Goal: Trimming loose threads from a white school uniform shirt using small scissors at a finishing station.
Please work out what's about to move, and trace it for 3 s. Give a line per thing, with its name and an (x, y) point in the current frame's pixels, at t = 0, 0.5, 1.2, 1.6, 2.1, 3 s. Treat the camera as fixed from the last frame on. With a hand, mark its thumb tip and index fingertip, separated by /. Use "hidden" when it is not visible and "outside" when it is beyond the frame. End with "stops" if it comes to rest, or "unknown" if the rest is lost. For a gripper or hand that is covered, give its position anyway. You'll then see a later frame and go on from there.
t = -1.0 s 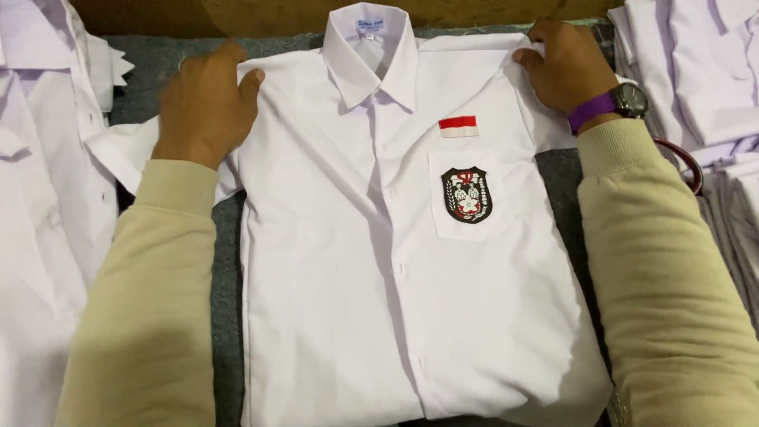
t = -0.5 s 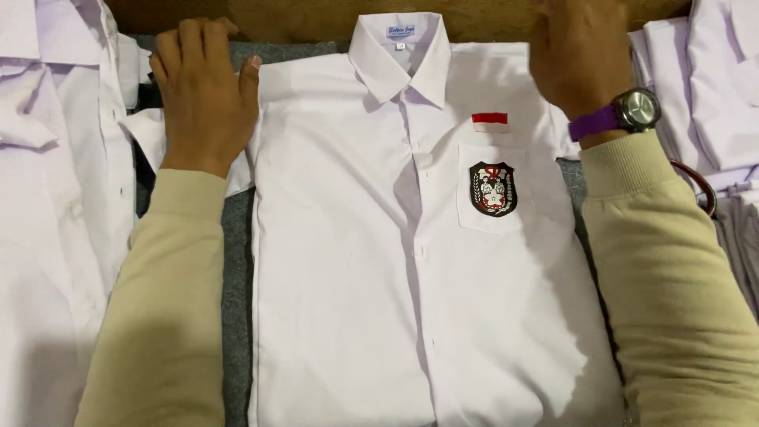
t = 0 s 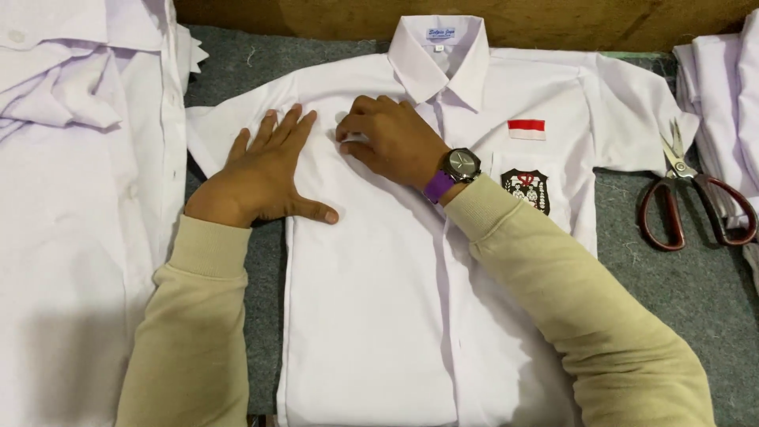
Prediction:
left hand: (334, 223)/(310, 112) (334, 225)/(311, 113) (333, 226)/(310, 114) (335, 223)/(310, 113) (338, 226)/(312, 117) (290, 117)/(291, 124)
right hand: (345, 146)/(342, 137) (462, 7)/(469, 16) (369, 111)/(386, 139) (450, 27)/(477, 49) (386, 263)/(382, 255) (409, 249)/(398, 231)

